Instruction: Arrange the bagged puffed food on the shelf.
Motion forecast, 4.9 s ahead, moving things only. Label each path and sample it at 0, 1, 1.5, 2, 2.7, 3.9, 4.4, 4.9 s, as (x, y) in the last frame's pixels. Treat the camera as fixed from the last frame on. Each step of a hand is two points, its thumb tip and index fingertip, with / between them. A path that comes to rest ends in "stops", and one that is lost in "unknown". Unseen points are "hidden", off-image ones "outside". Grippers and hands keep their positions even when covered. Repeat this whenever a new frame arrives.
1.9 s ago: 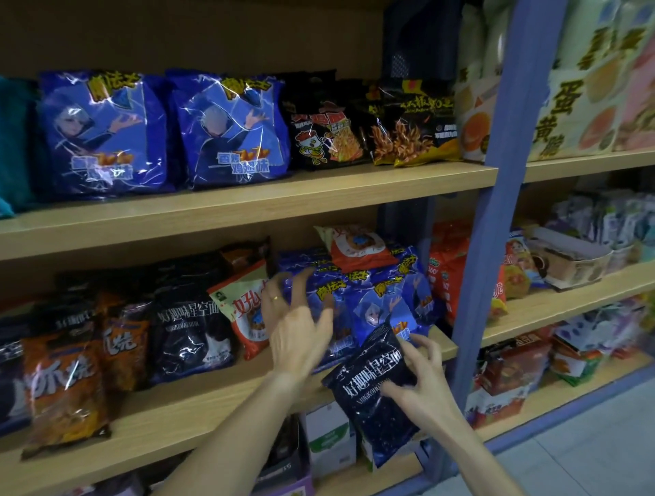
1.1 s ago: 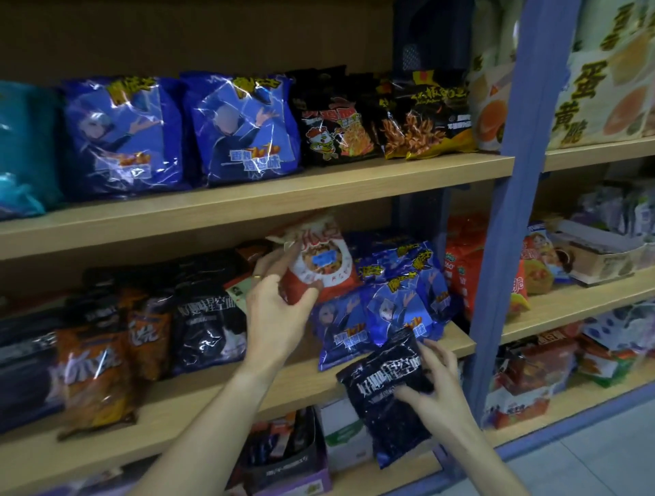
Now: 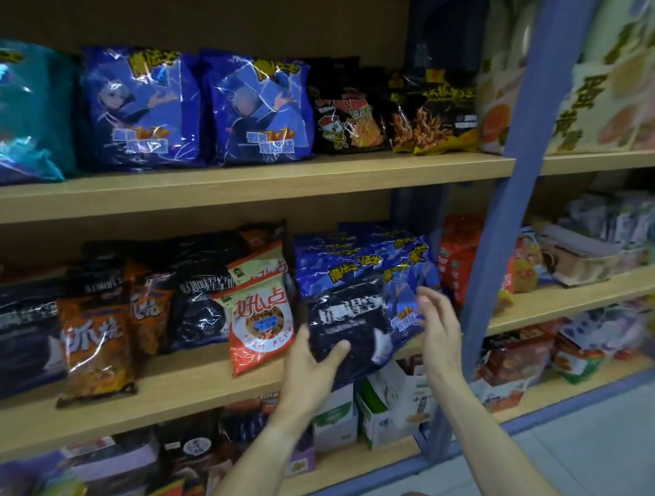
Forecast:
black snack bag with white lettering: (350, 329) (338, 334) (348, 335) (362, 326) (189, 318) (205, 308) (186, 299) (186, 299)
red, white and green snack bag: (258, 323) (258, 323) (258, 323) (258, 323) (272, 314) (290, 328) (275, 351) (214, 401)
red, white and green snack bag: (260, 268) (260, 268) (260, 268) (260, 268) (260, 268) (258, 300) (238, 312) (203, 335)
small blue cartoon snack bag: (403, 302) (421, 287) (421, 287) (415, 283) stops
left hand: (348, 345)/(335, 324) (335, 345)/(318, 319) (343, 347)/(329, 323) (356, 338)/(346, 315) (178, 335)/(145, 312) (209, 354)/(201, 314) (200, 362)/(180, 310) (225, 444)/(201, 350)
right hand: (409, 300)/(413, 290) (400, 305)/(439, 284) (407, 310)/(433, 285) (421, 309)/(422, 299) (260, 337)/(291, 313) (288, 295)/(275, 278) (279, 307)/(275, 283) (217, 341)/(221, 324)

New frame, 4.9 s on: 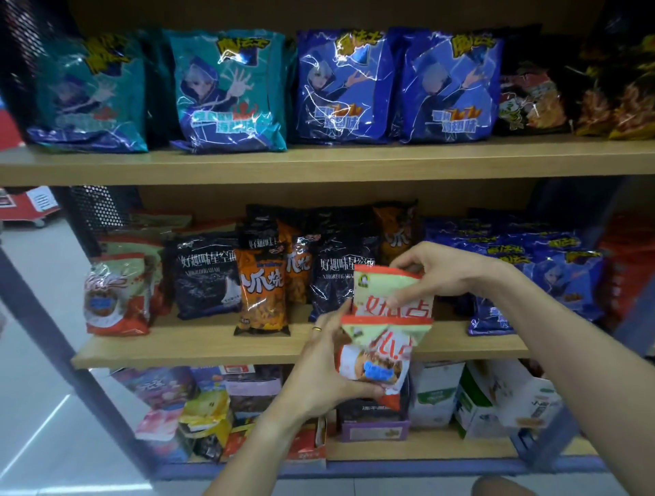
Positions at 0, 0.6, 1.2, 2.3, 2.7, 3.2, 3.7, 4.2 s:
red, white and green snack bag: (379, 356) (353, 344) (247, 343) (230, 356) (241, 375) (336, 301) (334, 291) (331, 291)
red, white and green snack bag: (391, 297) (341, 293) hidden hidden hidden hidden hidden hidden
orange snack bags: (263, 289) (263, 289) (263, 289) (247, 276) (344, 281) (414, 252) (417, 252) (409, 255)
left hand: (388, 394)/(361, 310) (376, 385)/(334, 320) (270, 393)/(244, 343) (229, 403)/(218, 334) (234, 433)/(229, 361) (352, 344)/(325, 296) (353, 330)/(335, 304) (356, 330)/(323, 298)
right hand: (388, 305)/(384, 290) (341, 331)/(347, 307) (299, 264)/(308, 260) (239, 284)/(255, 239) (345, 292)/(366, 253) (411, 241)/(420, 229) (419, 240)/(429, 244) (414, 245)/(415, 221)

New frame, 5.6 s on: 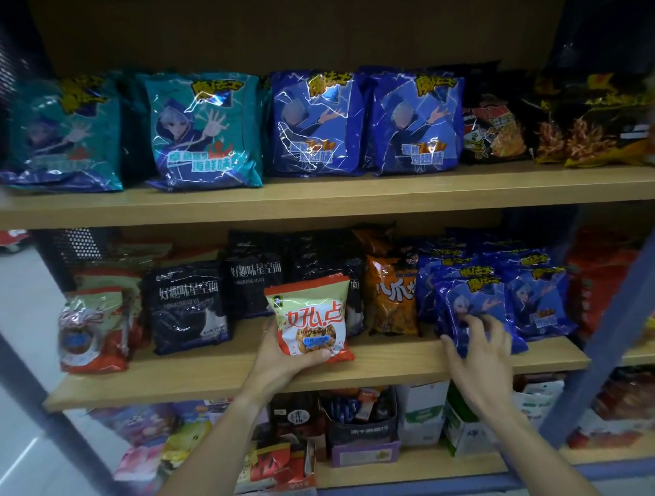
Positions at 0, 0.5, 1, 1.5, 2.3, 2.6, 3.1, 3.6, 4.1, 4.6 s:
red, white and green snack bag: (311, 322) (267, 335) (286, 335) (314, 339) (285, 349) (290, 340) (329, 325) (196, 321) (183, 321) (173, 323)
black snack bag with white lettering: (188, 306) (188, 306) (183, 302) (208, 302) (224, 302) (224, 302) hidden hidden hidden hidden
black snack bag with white lettering: hidden hidden hidden (154, 290) (179, 301) (130, 312) (237, 310) (215, 318) stops
left hand: (334, 357)/(306, 323) (277, 377)/(271, 343) (194, 317)/(162, 302) (225, 320)/(186, 292) (192, 340)/(166, 303) (143, 345)/(123, 322) (249, 339)/(237, 311) (130, 361)/(119, 334) (165, 362)/(143, 330) (179, 355)/(158, 318)
right hand: (446, 341)/(467, 325) (258, 355)/(290, 312) (257, 345)/(286, 321) (287, 350)/(313, 322) (256, 362)/(283, 331) (263, 347)/(285, 325) (300, 333)/(321, 314) (169, 332)/(192, 314) (153, 335)/(173, 323) (186, 340)/(200, 319)

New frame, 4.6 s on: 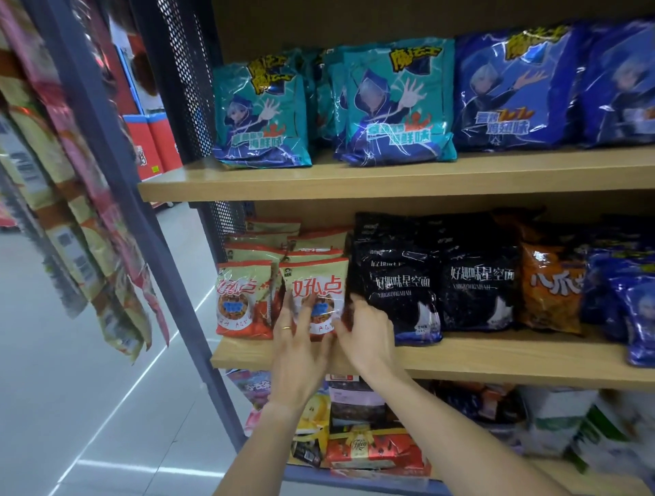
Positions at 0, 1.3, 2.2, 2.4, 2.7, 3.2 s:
left hand: (333, 330)/(314, 292) (419, 333)/(423, 305) (496, 355)/(513, 320) (612, 373)/outside outside outside
right hand: (336, 316)/(345, 297) (473, 338)/(481, 303) (625, 344)/outside outside outside outside

